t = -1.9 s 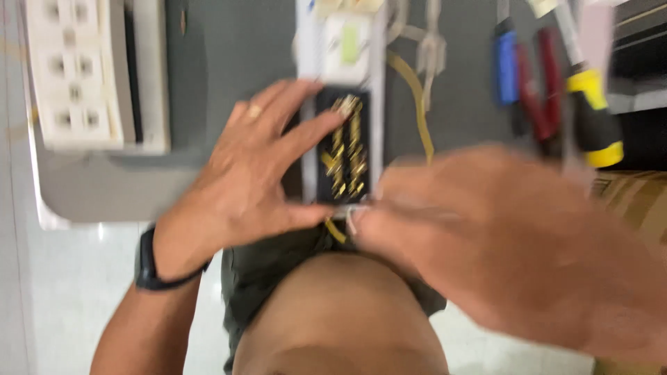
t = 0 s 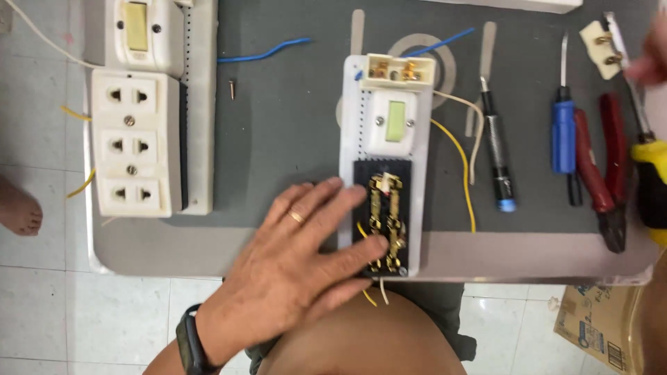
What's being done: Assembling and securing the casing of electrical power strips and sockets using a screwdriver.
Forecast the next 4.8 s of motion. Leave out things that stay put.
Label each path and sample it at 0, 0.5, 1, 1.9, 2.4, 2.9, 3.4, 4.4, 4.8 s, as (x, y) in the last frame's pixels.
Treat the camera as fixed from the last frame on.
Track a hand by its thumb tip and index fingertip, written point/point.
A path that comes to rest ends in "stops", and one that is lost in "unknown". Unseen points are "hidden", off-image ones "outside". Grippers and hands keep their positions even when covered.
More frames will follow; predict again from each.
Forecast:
black precision screwdriver with blue cap: (496, 151) (496, 151) (496, 151) (496, 151) (499, 144) (502, 137) (597, 178) (438, 127) (450, 136)
small silver screw: hidden (478, 192) (399, 170) (383, 165) (375, 163) (375, 163) (375, 163) (378, 161) (381, 162)
left hand: (367, 277)/(381, 240) (370, 255)/(390, 238) (377, 244)/(392, 233) (368, 281)/(380, 249) (374, 284)/(384, 250) (386, 284)/(394, 249) (395, 284)/(394, 247) (392, 285)/(388, 250) (393, 290)/(392, 249)
right hand: (625, 70)/(632, 82) (474, 222)/(490, 172) (514, 153)/(504, 151) (408, 166)/(343, 155) (404, 156)/(375, 153) (525, 191)/(539, 187) outside (477, 124)/(481, 116) (519, 140)/(534, 127)

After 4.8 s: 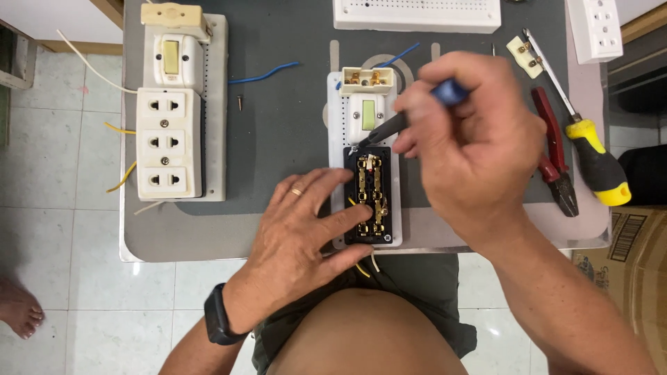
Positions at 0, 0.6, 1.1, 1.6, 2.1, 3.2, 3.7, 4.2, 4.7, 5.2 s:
black precision screwdriver with blue cap: (401, 120) (387, 127) (383, 134) (357, 126) (354, 127) hidden hidden (355, 117) (372, 117) (356, 124)
small silver screw: (353, 149) (350, 152) (347, 152) hidden hidden hidden hidden (345, 146) (344, 153) (337, 159)
left hand: (371, 246)/(366, 211) (375, 245)/(365, 214) (377, 245)/(365, 214) (375, 246)/(366, 213) (374, 244)/(363, 212) (373, 256)/(369, 211) (358, 256)/(365, 215) (357, 260)/(356, 209) (358, 263)/(321, 162) (353, 258)/(343, 178)
right hand: (418, 89)/(424, 79) (379, 128)/(367, 105) (391, 132)/(372, 112) (340, 136)/(338, 102) (337, 139)/(366, 129) (368, 134)/(398, 155) unknown

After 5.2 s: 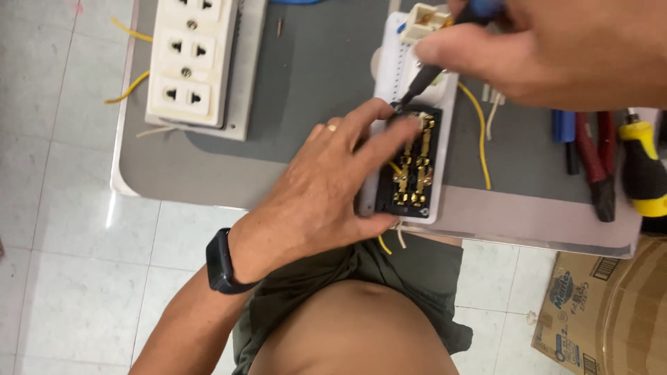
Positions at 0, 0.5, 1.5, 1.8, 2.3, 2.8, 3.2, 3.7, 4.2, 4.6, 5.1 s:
black precision screwdriver with blue cap: (435, 65) (439, 60) (445, 81) (465, 70) (453, 78) (463, 75) (434, 80) (336, 1) outside (542, 20) (518, 71)
left hand: (391, 223)/(413, 123) (457, 215)/(444, 198) (449, 208)/(442, 180) (450, 213)/(444, 181) (451, 210)/(445, 180) (447, 208)/(442, 177) (446, 207)/(440, 178) (404, 173)/(402, 134) (355, 27)/(351, 32) (392, 142)/(402, 97) (422, 225)/(430, 191)
right hand: (420, 55)/(465, 29) (405, 79)/(498, 42) (445, 110)/(446, 17) (429, 89)/(523, 43) (468, 93)/(497, 42) (434, 76)/(546, 47) (587, 82)/(440, 69) outside outside (496, 8)/outside (463, 79)/(506, 71)

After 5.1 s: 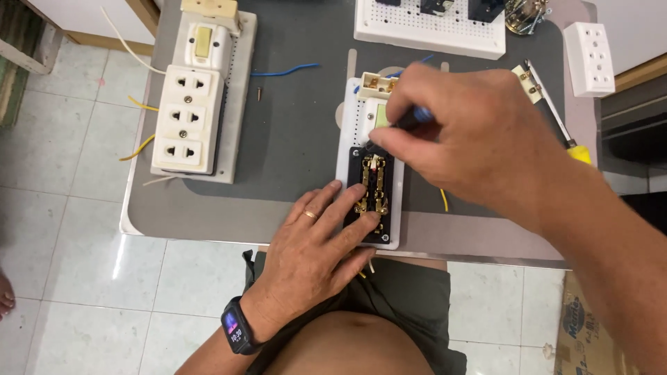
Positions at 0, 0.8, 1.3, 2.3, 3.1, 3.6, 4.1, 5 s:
black precision screwdriver with blue cap: (404, 123) (380, 136) (358, 143) hidden hidden hidden (406, 240) (396, 239)
left hand: (372, 248)/(374, 217) (365, 248)/(367, 217) (360, 245)/(364, 221) (347, 223)/(355, 215) (357, 234)/(357, 217) (360, 241)/(363, 221) (363, 239)/(366, 207) (356, 241)/(359, 214)
right hand: (376, 129)/(401, 123) (397, 136)/(404, 128) (412, 129)/(425, 153) (408, 108)/(409, 132) (411, 120)/(410, 159) (388, 133)/(389, 141) (461, 234)/(474, 253) (477, 245)/(467, 279)

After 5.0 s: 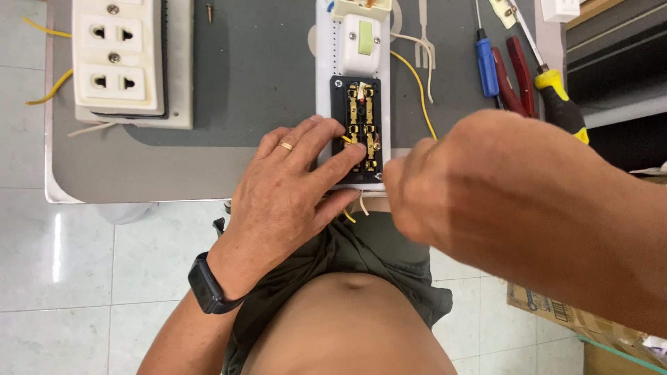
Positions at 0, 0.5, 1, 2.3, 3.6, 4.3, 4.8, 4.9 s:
black precision screwdriver with blue cap: (400, 175) (395, 174) hidden hidden (520, 66) (497, 73) (474, 100) (463, 89)
white three-outlet socket cover: (561, 8) (561, 8) (561, 8) (561, 8) (561, 8) outside (492, 17) (409, 29)
left hand: (351, 185)/(357, 152) (350, 187)/(356, 153) (350, 188)/(356, 153) (360, 189)/(364, 153) (569, 31)/outside (566, 15)/outside (467, 75)/outside (396, 110)/outside
right hand: (489, 165)/(480, 202) (488, 155)/(476, 187) (480, 163)/(462, 194) (443, 169)/(459, 199) (515, 108)/(516, 92) (488, 114)/(504, 94) (463, 110)/(486, 95) (461, 106)/(482, 98)

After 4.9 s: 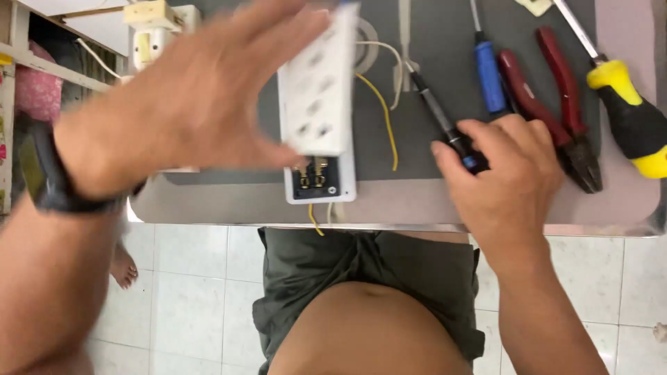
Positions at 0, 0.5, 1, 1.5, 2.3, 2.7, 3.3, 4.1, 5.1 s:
black precision screwdriver with blue cap: (440, 117) (440, 113) (438, 119) (444, 118) (449, 116) (312, 67) (317, 91) (277, 85) (300, 130)
white three-outlet socket cover: (317, 83) (306, 147) (305, 139) (312, 139) (316, 134) (316, 138) (312, 136) stops
left hand: (301, 165)/(322, 18) (299, 208)/(298, 104) (301, 196)/(300, 104) (309, 194)/(308, 105) (305, 190)/(297, 95) (302, 199)/(288, 83) (302, 199)/(278, 84) stops
right hand: (444, 135)/(462, 126) (448, 137)/(460, 131) (453, 136)/(458, 135) (462, 135)/(466, 135) (491, 109)/(481, 112) (311, 48)/(328, 19) (281, 87)/(325, 96) (275, 94)/(320, 55) (311, 127)/(301, 120)

